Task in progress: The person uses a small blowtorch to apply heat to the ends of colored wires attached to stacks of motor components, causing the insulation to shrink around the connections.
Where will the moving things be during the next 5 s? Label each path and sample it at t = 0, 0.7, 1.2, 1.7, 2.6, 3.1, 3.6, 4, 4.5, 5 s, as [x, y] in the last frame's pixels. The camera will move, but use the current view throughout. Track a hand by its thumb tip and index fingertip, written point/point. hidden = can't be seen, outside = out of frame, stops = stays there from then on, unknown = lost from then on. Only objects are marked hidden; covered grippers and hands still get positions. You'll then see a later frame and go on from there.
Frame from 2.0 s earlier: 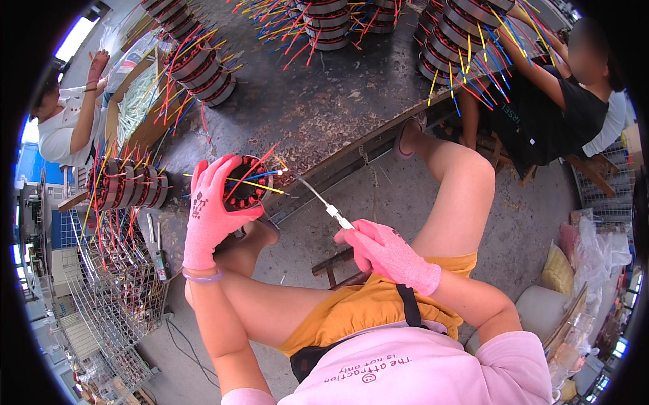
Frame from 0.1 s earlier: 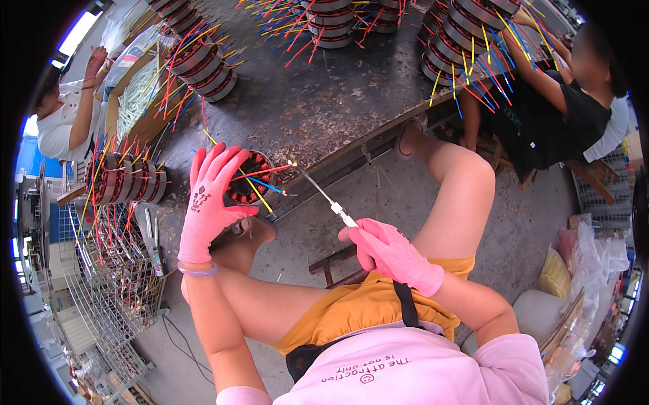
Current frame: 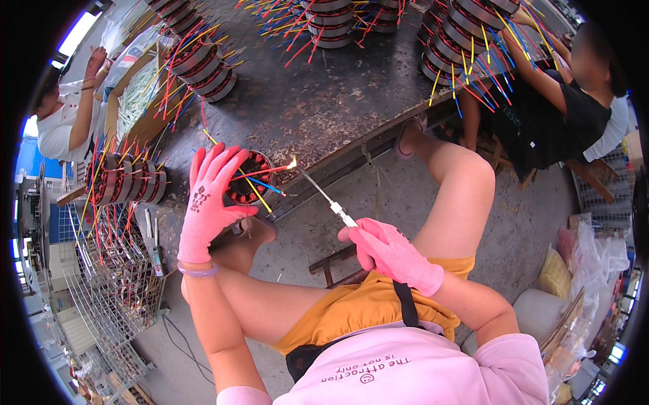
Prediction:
small blowtorch with white handle: [345, 217] [345, 217] [344, 218] [344, 218] [342, 217] [342, 217] [346, 216] [364, 211] [377, 205] [389, 190]
motor stator with colored wires: [244, 177] [245, 175] [245, 175] [245, 175] [245, 175] [245, 175] [245, 176] [246, 179] [221, 153] [174, 46]
right hand: [353, 231]/[344, 240] [353, 233]/[345, 241] [354, 232]/[346, 244] [353, 233]/[345, 242] [353, 231]/[345, 243] [352, 232]/[344, 243] [356, 231]/[347, 241] [374, 226]/[361, 237] [387, 219]/[371, 228] [400, 207]/[382, 214]

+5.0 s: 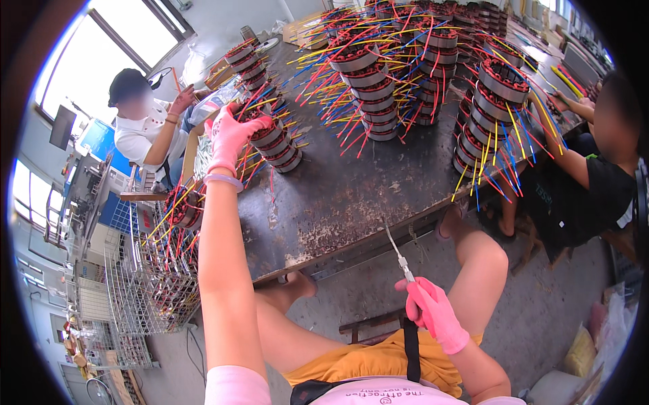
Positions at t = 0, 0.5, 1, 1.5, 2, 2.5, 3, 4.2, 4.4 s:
small blowtorch with white handle: [407, 270] [401, 273] [393, 281] [381, 289] [374, 297] [369, 295] stops
motor stator with colored wires: [186, 207] [186, 207] [181, 205] [274, 236] [292, 239] stops
left hand: [266, 121]/[235, 105] [237, 124]/[222, 106] [195, 215]/[173, 179] [294, 252]/[272, 204] [301, 261]/[290, 213] stops
right hand: [411, 285]/[399, 289] [406, 287]/[394, 292] [398, 294]/[386, 298] [387, 303]/[379, 305] [378, 308]/[372, 315] [372, 308]/[367, 314] stops

